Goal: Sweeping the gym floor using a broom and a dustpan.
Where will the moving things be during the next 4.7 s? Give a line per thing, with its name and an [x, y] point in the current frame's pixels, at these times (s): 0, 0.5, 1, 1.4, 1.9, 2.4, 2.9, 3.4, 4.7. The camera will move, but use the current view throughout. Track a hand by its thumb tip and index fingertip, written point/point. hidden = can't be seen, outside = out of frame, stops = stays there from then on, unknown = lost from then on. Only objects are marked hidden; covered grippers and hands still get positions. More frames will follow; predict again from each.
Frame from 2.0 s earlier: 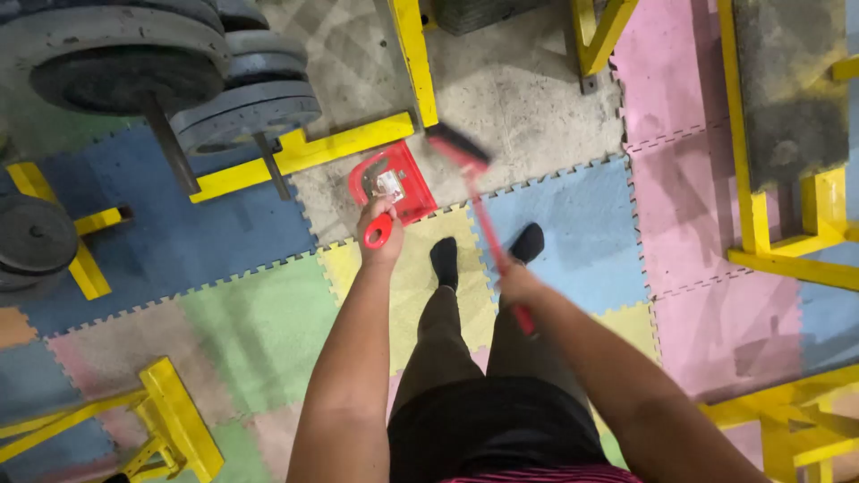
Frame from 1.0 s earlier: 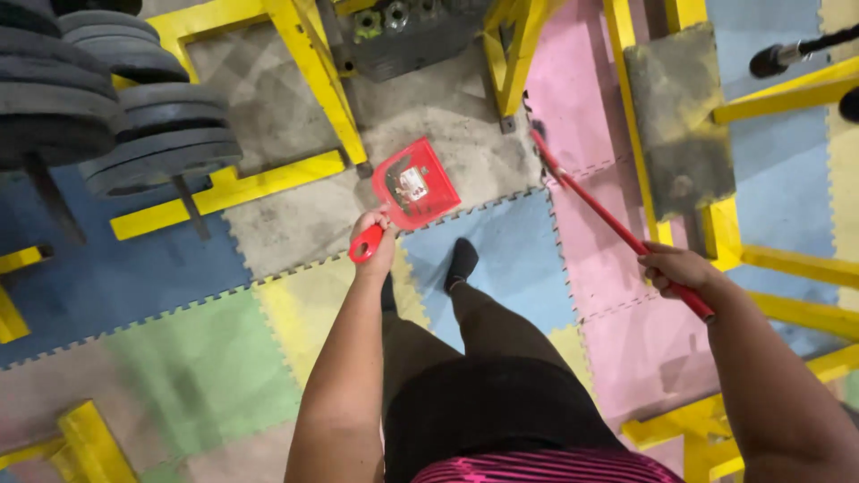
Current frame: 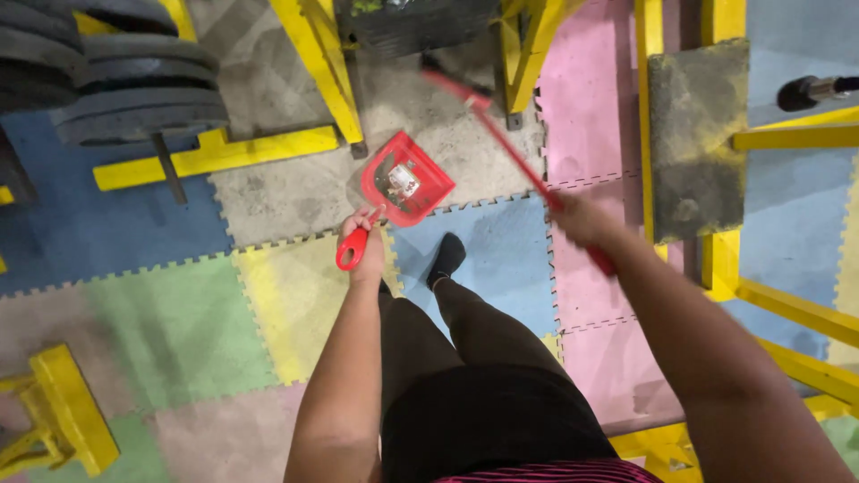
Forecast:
red long-handled dustpan: [404, 182] [393, 196] [380, 204] [346, 195] [345, 198] [351, 200] [336, 210] [227, 242] [115, 263]
red broom with black bristles: [518, 161] [478, 231] [468, 222] [510, 258] [405, 271] [515, 248] [413, 300] [470, 259] [317, 270]
left hand: [376, 225]/[367, 223] [375, 229]/[365, 235] [362, 240]/[358, 233] [339, 230]/[339, 222] [335, 234]/[336, 227] [337, 230]/[339, 223] [297, 243]/[295, 231] [149, 286]/[147, 280] [48, 300]/[47, 293]
right hand: [547, 215]/[549, 198] [520, 275]/[508, 248] [479, 272]/[480, 255] [531, 330]/[533, 305] [409, 333]/[416, 305] [501, 301]/[515, 279] [437, 366]/[438, 332] [468, 298]/[479, 291] [316, 319]/[327, 310]

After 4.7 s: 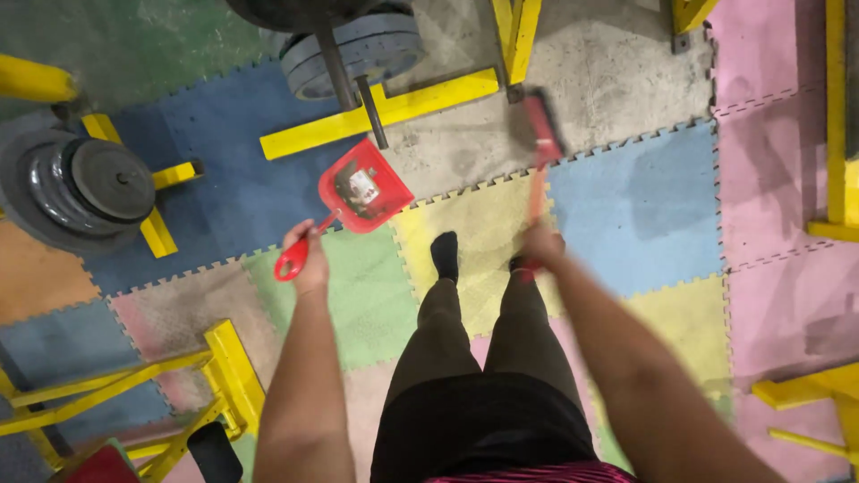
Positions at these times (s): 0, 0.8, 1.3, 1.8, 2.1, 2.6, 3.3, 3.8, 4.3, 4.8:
red long-handled dustpan: [362, 189] [360, 189] [386, 194] [532, 230] [596, 254] [644, 281] [630, 268] [621, 263] [656, 351] [634, 457]
red broom with black bristles: [538, 190] [536, 201] [485, 265] [669, 387] [689, 469] [592, 406] [653, 395] [582, 319] [592, 478] outside
left hand: [310, 229]/[306, 223] [336, 219]/[335, 214] [330, 231]/[327, 221] [457, 215]/[456, 205] [564, 221]/[563, 210] [609, 280]/[608, 240] [611, 247]/[606, 255] [600, 254]/[591, 260] [626, 317]/[614, 316] [631, 430]/[621, 424]
right hand: [544, 240]/[548, 233] [526, 256]/[533, 247] [522, 333]/[515, 306] [647, 450]/[665, 434] outside [567, 417]/[562, 414] [613, 443]/[610, 434] [541, 364]/[551, 352] outside outside

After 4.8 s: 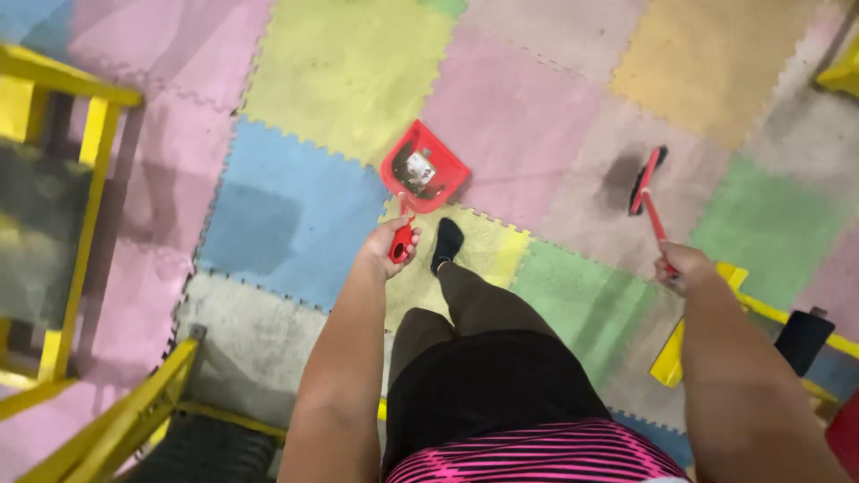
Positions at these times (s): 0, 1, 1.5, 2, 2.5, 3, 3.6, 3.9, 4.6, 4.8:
red long-handled dustpan: [421, 170] [398, 155] [377, 156] [370, 147] [363, 139] [483, 48] [533, 13] [533, 8] outside outside
red broom with black bristles: [655, 220] [583, 206] [450, 244] [478, 205] [412, 200] [619, 146] [658, 130] [578, 43] [644, 57] [532, 65]
left hand: [405, 217]/[410, 223] [356, 197]/[359, 205] [346, 188]/[346, 195] [343, 177]/[342, 183] [330, 155]/[329, 162] [436, 78]/[435, 92] [507, 43]/[504, 50] [504, 42]/[501, 46] [432, 21]/[432, 30] [422, 9]/[422, 18]
right hand: [660, 241]/[662, 252] [603, 293]/[600, 274] [416, 303]/[430, 289] [464, 279]/[484, 260] [419, 270]/[432, 250] [591, 213]/[607, 205] [622, 141]/[626, 144] [562, 118]/[575, 105] [615, 103]/[616, 105] [502, 124]/[513, 115]

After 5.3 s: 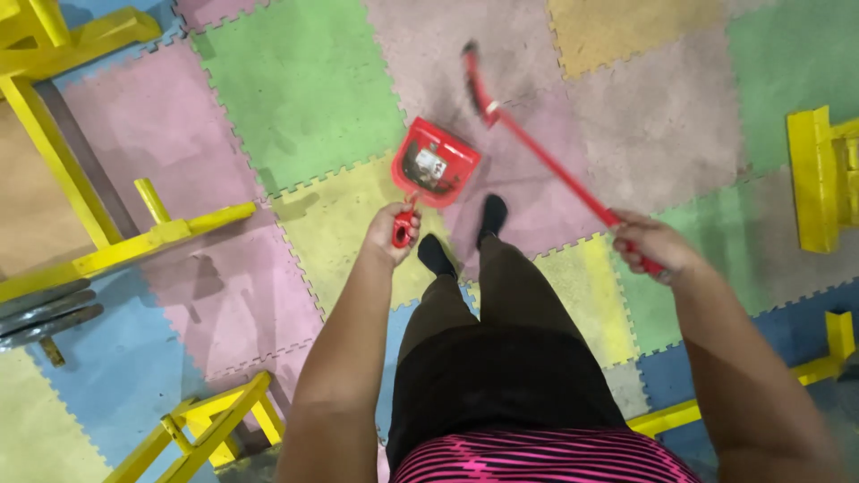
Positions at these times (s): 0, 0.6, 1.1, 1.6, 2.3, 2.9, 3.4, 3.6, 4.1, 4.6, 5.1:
red long-handled dustpan: [432, 165] [448, 14] outside [423, 9] [392, 54] [358, 37] [320, 18] [284, 7] [260, 1] outside outside
red broom with black bristles: [554, 166] [683, 35] outside outside [480, 61] outside outside outside [358, 33] outside outside
left hand: [406, 207]/[414, 199] [423, 67]/[428, 71] [451, 17]/[448, 19] [400, 91]/[407, 96] [389, 98]/[390, 97] [369, 85]/[376, 91] [295, 75]/[304, 79] [260, 60]/[269, 64] [241, 38]/[249, 39] outside/[239, 4] outside
right hand: [617, 235]/[606, 217] [677, 64]/[682, 66] [550, 41]/[550, 26] outside [548, 66]/[527, 66] [491, 17]/[489, 13] outside outside [406, 86]/[399, 60] outside outside

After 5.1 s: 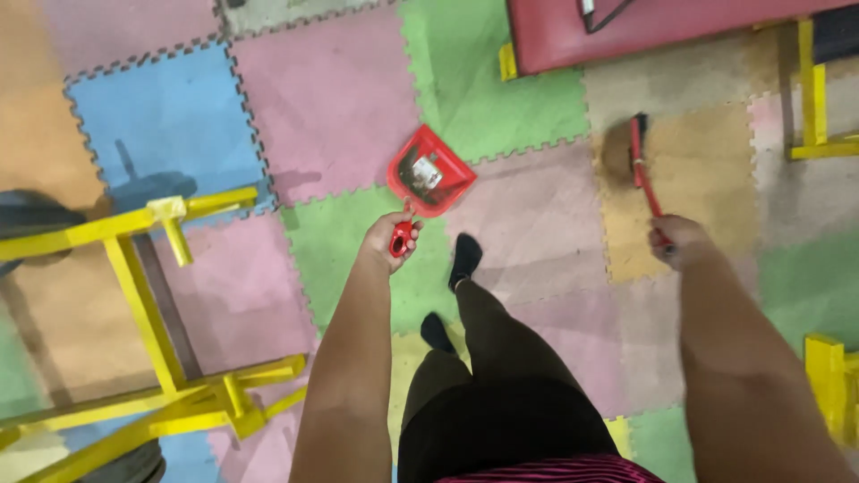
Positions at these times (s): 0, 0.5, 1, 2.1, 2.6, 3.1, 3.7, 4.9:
red long-handled dustpan: [428, 174] [428, 157] [383, 187] [353, 304] [333, 331] [322, 238] [308, 125] outside
red broom with black bristles: [650, 192] [497, 213] [474, 78] [424, 229] [397, 298] [414, 161] [438, 52] outside
left hand: [409, 212]/[411, 215] [418, 188]/[416, 185] [345, 301]/[350, 295] [346, 373]/[352, 369] [333, 383]/[338, 380] [306, 324]/[314, 322] [327, 185]/[333, 187] [143, 52]/[152, 56]
right hand: [651, 219]/[655, 220] [533, 264]/[529, 240] [529, 106]/[527, 107] [490, 254]/[478, 233] [448, 327]/[435, 305] [493, 173]/[478, 163] [461, 107]/[463, 107] outside

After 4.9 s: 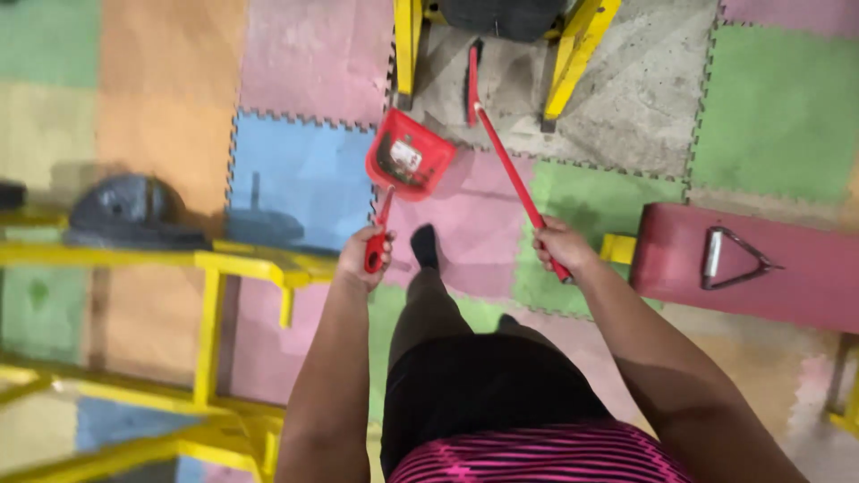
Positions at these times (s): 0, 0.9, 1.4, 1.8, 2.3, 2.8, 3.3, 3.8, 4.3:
red long-handled dustpan: [407, 157] [412, 81] [419, 63] [409, 67] [405, 70] [388, 94] [383, 89] [387, 88] [390, 86]
red broom with black bristles: [509, 165] [516, 73] [530, 108] [497, 95] [489, 85] [495, 91] [464, 90] [459, 83] [469, 61]
left hand: [377, 226]/[381, 229] [385, 132]/[389, 138] [405, 107]/[408, 112] [400, 115]/[402, 120] [391, 122]/[396, 127] [376, 148]/[380, 152] [378, 133]/[383, 137] [375, 105]/[381, 106] [388, 92]/[391, 94]
right hand: [534, 232]/[533, 231] [488, 126]/[490, 129] [523, 174]/[530, 160] [483, 141]/[487, 133] [470, 135]/[474, 132] [472, 146]/[482, 137] [477, 152]/[486, 129] [487, 145]/[488, 119] [488, 113]/[493, 96]

